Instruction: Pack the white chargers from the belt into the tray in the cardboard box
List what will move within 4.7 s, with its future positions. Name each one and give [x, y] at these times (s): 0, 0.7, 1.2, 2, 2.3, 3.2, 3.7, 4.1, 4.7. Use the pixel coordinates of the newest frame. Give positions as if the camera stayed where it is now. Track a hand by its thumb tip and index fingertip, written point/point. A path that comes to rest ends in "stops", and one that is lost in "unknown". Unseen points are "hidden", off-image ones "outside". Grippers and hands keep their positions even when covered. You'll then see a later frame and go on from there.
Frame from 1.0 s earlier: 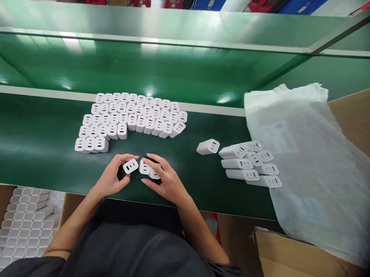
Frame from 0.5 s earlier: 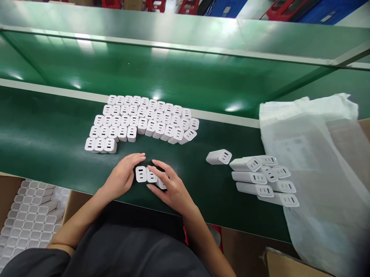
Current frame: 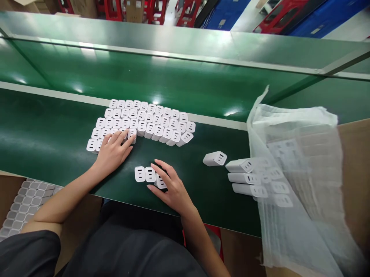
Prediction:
white charger shell: [123, 135] [123, 146] [120, 169] [119, 162] [118, 172] [122, 177] stops
white charger shell: [132, 135] [132, 148] [129, 163] [129, 162] [129, 171] [133, 177] stops
left hand: [130, 145]/[135, 135] [132, 152]/[132, 139] [112, 169]/[135, 165] [129, 172]/[131, 146] [129, 178]/[132, 155] [125, 188]/[125, 156] [124, 185]/[126, 155] [123, 190]/[123, 155] [120, 184]/[117, 152]
right hand: [150, 183]/[151, 164] [151, 183]/[150, 166] [149, 183]/[148, 167] [149, 183]/[148, 165] [149, 183]/[147, 165] [158, 184]/[158, 161] [153, 183]/[159, 158] [130, 185]/[123, 169] [123, 180]/[119, 166]

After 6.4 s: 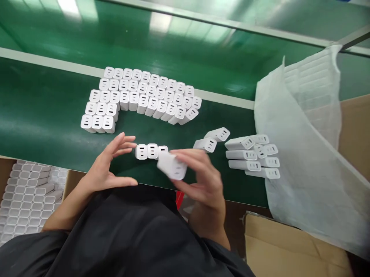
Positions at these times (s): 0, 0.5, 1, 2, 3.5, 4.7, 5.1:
three white charger shells: [152, 152] [156, 153] [157, 156] [77, 187] [46, 186] hidden hidden
white charger shell: [172, 165] [199, 145] stops
left hand: [136, 186]/[124, 135] [161, 168]/[168, 136] [164, 165]/[162, 148] [63, 181]/[80, 167] [71, 208]/[75, 197] unknown
right hand: [171, 171]/[173, 154] [197, 154]/[205, 141] [186, 161]/[185, 156] [89, 182]/[78, 178] [54, 175]/[44, 173] [19, 204]/[15, 204] [179, 149]/[177, 140]

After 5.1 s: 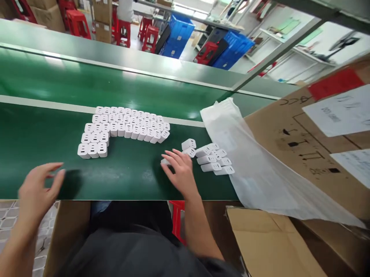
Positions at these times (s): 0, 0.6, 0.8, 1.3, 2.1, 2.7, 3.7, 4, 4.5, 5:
three white charger shells: [92, 150] [94, 151] [94, 163] [125, 170] [141, 163] [135, 168] [133, 170] [134, 169] [127, 167] [129, 168]
left hand: [63, 175]/[62, 165] [106, 152]/[91, 133] [102, 162]/[89, 142] [115, 158]/[128, 154] [149, 183]/[135, 154] [135, 179]/[127, 154] [136, 176]/[130, 151] [143, 177]/[139, 154] [114, 146]/[133, 153] [116, 154]/[136, 158]
right hand: [165, 163]/[162, 156] [178, 163]/[176, 158] [179, 164]/[177, 158] [144, 176]/[134, 167] [142, 170]/[138, 158] [148, 174]/[139, 156] [144, 172]/[139, 164] [149, 173]/[138, 156] [154, 156]/[147, 147] [146, 178]/[139, 154]

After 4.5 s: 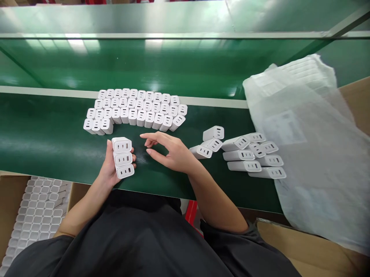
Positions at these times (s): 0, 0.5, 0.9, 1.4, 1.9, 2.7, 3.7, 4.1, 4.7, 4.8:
three white charger shells: [123, 158] [127, 159] [120, 156] [135, 160] [141, 159] [144, 162] [144, 163] [143, 163] [111, 155] [90, 151]
left hand: [107, 136]/[129, 144] [114, 144]/[132, 149] [107, 138]/[126, 141] [121, 143]/[140, 149] [131, 163]/[128, 143] [138, 167]/[135, 148] [137, 166]/[133, 152] [150, 178]/[139, 147] [116, 156]/[109, 142] [98, 151]/[87, 138]
right hand: [150, 149]/[140, 138] [138, 173]/[129, 147] [142, 163]/[135, 137] [135, 175]/[128, 140] [147, 172]/[131, 138] [157, 165]/[138, 145] [157, 165]/[138, 151] [157, 164]/[139, 149] [140, 167]/[130, 152] [139, 162]/[130, 151]

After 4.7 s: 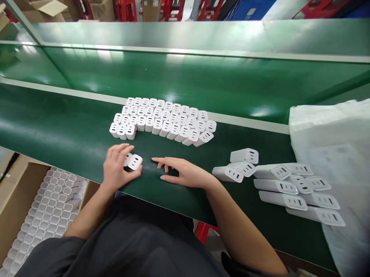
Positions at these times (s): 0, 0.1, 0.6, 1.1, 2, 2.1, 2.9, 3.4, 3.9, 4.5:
three white charger shells: [131, 160] [111, 153] [98, 147] stops
three white charger shells: [123, 131] [123, 131] [122, 131] [167, 157] [168, 159] [168, 161] [170, 160] [171, 162] [171, 161] [162, 162]
left hand: [138, 162]/[134, 147] [120, 153]/[113, 139] [130, 144]/[128, 128] [166, 170]/[173, 155] [170, 173]/[175, 140] [168, 174]/[178, 143] [162, 171]/[179, 152] [170, 166]/[176, 147] [169, 167]/[178, 144] [155, 166]/[170, 148]
right hand: [161, 177]/[151, 161] [161, 172]/[151, 159] [158, 168]/[151, 159] [173, 171]/[167, 147] [176, 175]/[172, 141] [176, 180]/[173, 141] [182, 170]/[173, 144] [180, 172]/[172, 155] [181, 171]/[173, 154] [167, 173]/[161, 156]

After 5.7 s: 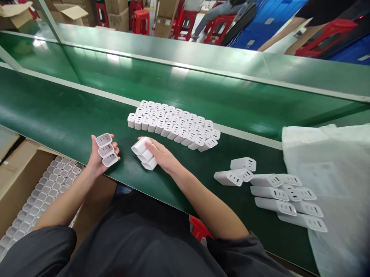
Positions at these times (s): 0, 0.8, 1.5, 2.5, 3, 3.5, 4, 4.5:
three white charger shells: [107, 150] [125, 157] [116, 156] [109, 155] stops
three white charger shells: [145, 152] [145, 156] [150, 165] [149, 162] [148, 162] [149, 162] [133, 167] [132, 165]
left hand: [92, 133]/[114, 138] [114, 141]/[129, 145] [103, 144]/[120, 146] [150, 171]/[143, 152] [151, 171]/[144, 157] [154, 170]/[150, 152] [142, 175]/[141, 160] [140, 174]/[133, 156]
right hand: [143, 142]/[137, 141] [142, 148]/[141, 143] [121, 157]/[115, 154] [144, 153]/[137, 150] [149, 150]/[140, 149] [149, 151]/[140, 149] [143, 162]/[134, 155] [145, 174]/[134, 153]

